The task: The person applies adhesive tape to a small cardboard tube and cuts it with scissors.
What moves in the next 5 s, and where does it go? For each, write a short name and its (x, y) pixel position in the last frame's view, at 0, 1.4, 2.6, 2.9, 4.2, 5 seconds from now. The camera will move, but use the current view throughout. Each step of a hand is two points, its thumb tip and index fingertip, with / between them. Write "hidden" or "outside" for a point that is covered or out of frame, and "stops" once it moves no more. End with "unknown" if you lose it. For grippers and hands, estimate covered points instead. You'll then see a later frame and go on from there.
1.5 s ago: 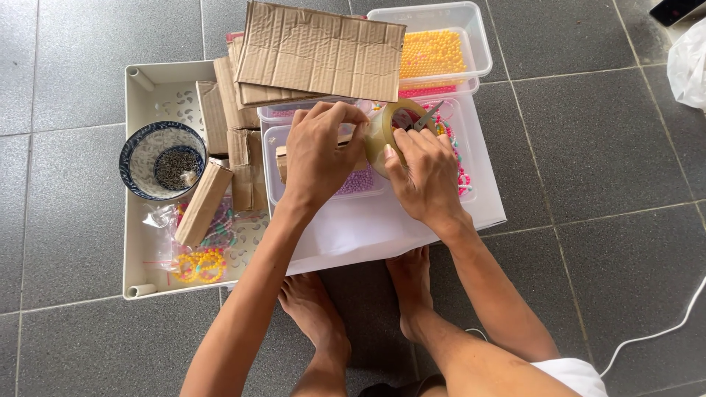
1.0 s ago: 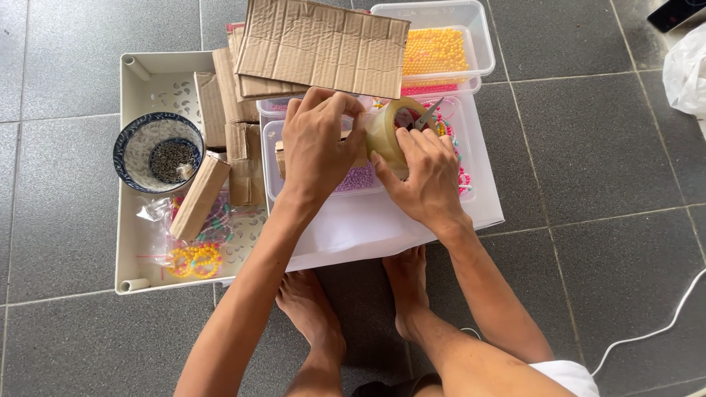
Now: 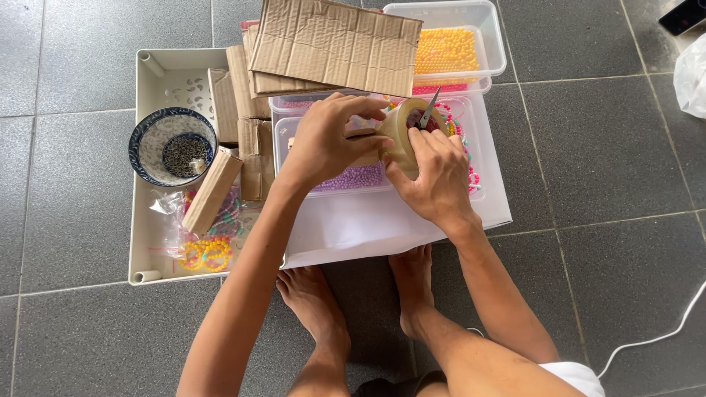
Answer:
roll of clear packing tape: (411, 132) (408, 141) (405, 146) (406, 145) (402, 148) (398, 144)
black and pink scissors: (424, 120) (424, 120) (420, 122) (450, 112) (434, 130) (403, 141)
left hand: (383, 143)/(386, 108) (386, 110)/(379, 86) (375, 121)/(379, 114) (374, 132)/(383, 115) (370, 129)/(376, 113) (366, 127)/(369, 102)
right hand: (386, 161)/(411, 154) (384, 162)/(417, 166) (411, 147)/(433, 137) (439, 112)/(434, 106) (400, 137)/(405, 134) (414, 178)/(391, 136)

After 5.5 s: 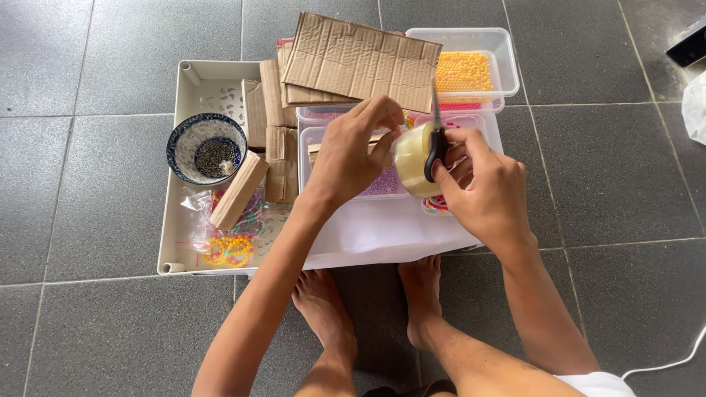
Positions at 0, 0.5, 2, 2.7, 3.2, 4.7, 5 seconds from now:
black and pink scissors: (436, 135) (431, 144) (450, 160) (441, 150) (437, 152) (433, 154) (430, 145)
left hand: (396, 136)/(402, 123) (404, 143)/(417, 113) (401, 128)/(422, 91) (398, 130)/(418, 96) (393, 133)/(390, 110) (395, 127)/(379, 107) (388, 92)/(369, 80)
right hand: (435, 163)/(446, 141) (424, 175)/(440, 144) (464, 193)/(461, 146) (466, 164)/(466, 139) (455, 175)/(465, 142) (456, 172)/(470, 150) (467, 152)/(457, 145)

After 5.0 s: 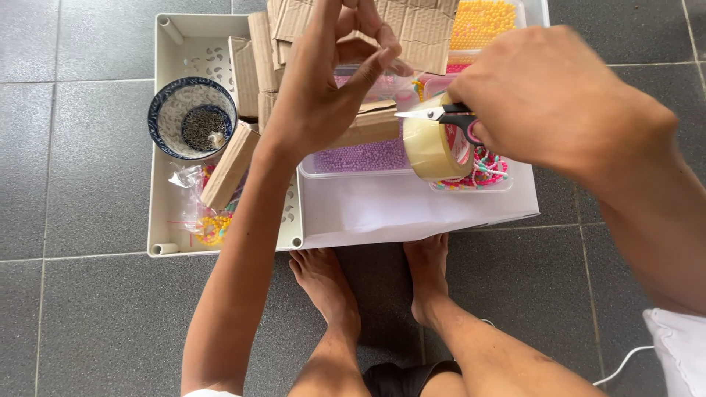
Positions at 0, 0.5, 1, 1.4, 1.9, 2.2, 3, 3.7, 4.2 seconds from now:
black and pink scissors: (443, 114) (449, 97) (405, 69) (381, 37) stops
cut strip of clear tape: (386, 81) (364, 67) (364, 76) (355, 67) (374, 83) (367, 85) (367, 98) (358, 108) (357, 113)
left hand: (395, 48)/(373, 33) (339, 41)/(332, 32) (347, 56)/(344, 45) (335, 49)/(331, 29) (355, 67)/(362, 44) (350, 69)/(363, 39) (365, 145)/(352, 105) (363, 150)/(338, 98) (363, 154)/(340, 95)
right hand: (486, 122)/(476, 113) (470, 124)/(482, 107) (431, 89)/(427, 64) (405, 53)/(396, 31) (398, 31)/(381, 16) (382, 97)/(376, 74) (385, 101)/(378, 87) (384, 109)/(376, 116) (385, 121)/(371, 127)

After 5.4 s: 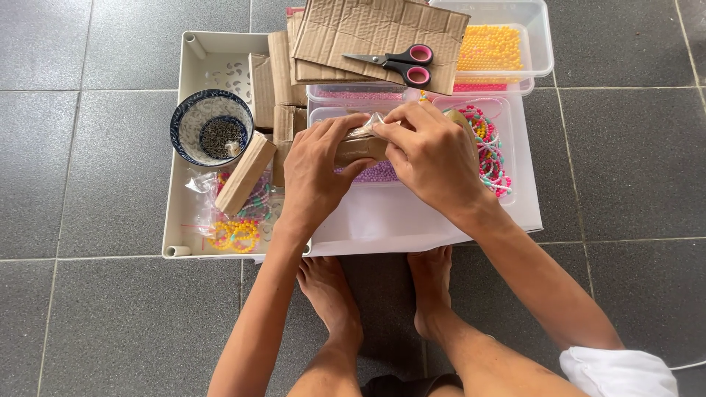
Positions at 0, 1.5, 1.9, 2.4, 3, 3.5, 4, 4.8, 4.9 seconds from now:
roll of clear packing tape: (455, 138) (455, 138) (455, 138) (455, 138) (446, 144) (450, 145) (473, 137) (473, 131) (473, 131)
small folded cardboard tube: (356, 147) (356, 145) (355, 145) (354, 141) (364, 139) (368, 134) stops
cut strip of clear tape: (371, 125) (374, 128) (372, 129) (378, 125) (390, 130) stops
left hand: (371, 166)/(366, 119) (370, 166)/(361, 128) (370, 165)/(361, 123) (371, 158)/(373, 123) (369, 158)/(372, 123) (388, 175)/(390, 109) (401, 148)/(401, 107) (377, 141)/(392, 112) (378, 143)/(391, 112)
right hand: (396, 137)/(382, 137) (390, 144)/(377, 141) (391, 148)/(376, 145) (390, 145)/(383, 143) (406, 156)/(451, 109) (408, 154)/(445, 110) (421, 143)/(440, 114) (396, 146)/(400, 129) (390, 145)/(396, 132)

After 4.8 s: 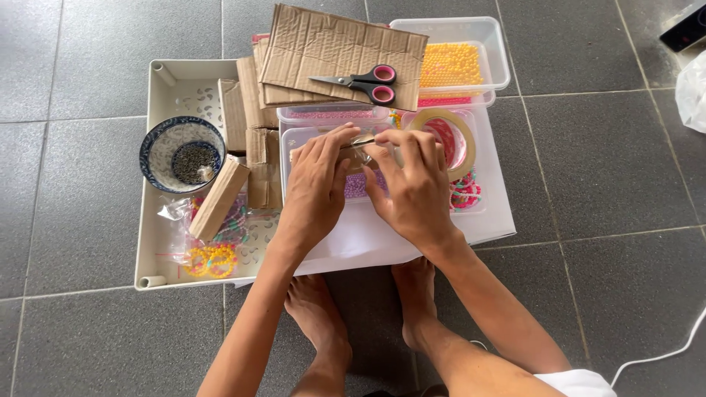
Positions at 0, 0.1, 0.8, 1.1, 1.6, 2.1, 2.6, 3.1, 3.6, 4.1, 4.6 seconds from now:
cut strip of clear tape: (363, 150) (363, 149) (359, 151) (360, 154) (361, 153) (356, 150) (354, 145) (359, 150) (359, 149) (355, 150) (348, 151)
left hand: (346, 160)/(359, 132) (347, 162)/(357, 132) (344, 166)/(352, 132) (345, 166)/(352, 132) (345, 168)/(351, 133) (346, 168)/(346, 133) (344, 168)/(345, 137) (346, 169)/(355, 154) (346, 168)/(354, 159) (350, 177)/(346, 157) (352, 180)/(343, 153)
right hand: (365, 164)/(367, 147) (358, 163)/(363, 151) (364, 164)/(361, 167) (370, 167)/(366, 171) (365, 147)/(371, 138) (360, 140)/(369, 144) (360, 140)/(367, 141) (364, 142)/(370, 141) (362, 142)/(369, 142) (361, 144)/(368, 144) (347, 162)/(345, 160)

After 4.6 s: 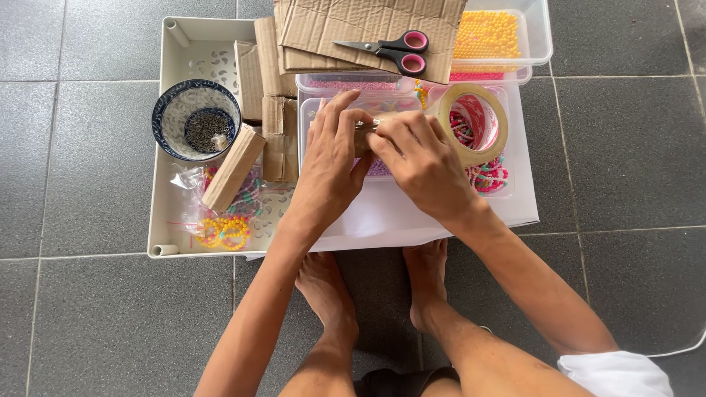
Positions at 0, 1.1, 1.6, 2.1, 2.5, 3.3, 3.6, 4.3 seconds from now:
cut strip of clear tape: (371, 126) (375, 119) (365, 124) (356, 125) (360, 121) (360, 118) (365, 116) (372, 117)
left hand: (374, 157)/(367, 127) (373, 136)/(367, 112) (373, 142)/(353, 114) (369, 148)/(376, 115) (371, 139)/(351, 98) (358, 141)/(378, 108) (370, 149)/(378, 107) (367, 152)/(362, 111)
right hand: (372, 137)/(370, 134) (390, 124)/(389, 112) (386, 132)/(375, 114) (395, 142)/(382, 123) (377, 144)/(363, 124) (399, 156)/(389, 141) (388, 160)/(373, 149) (390, 75)/(397, 38)

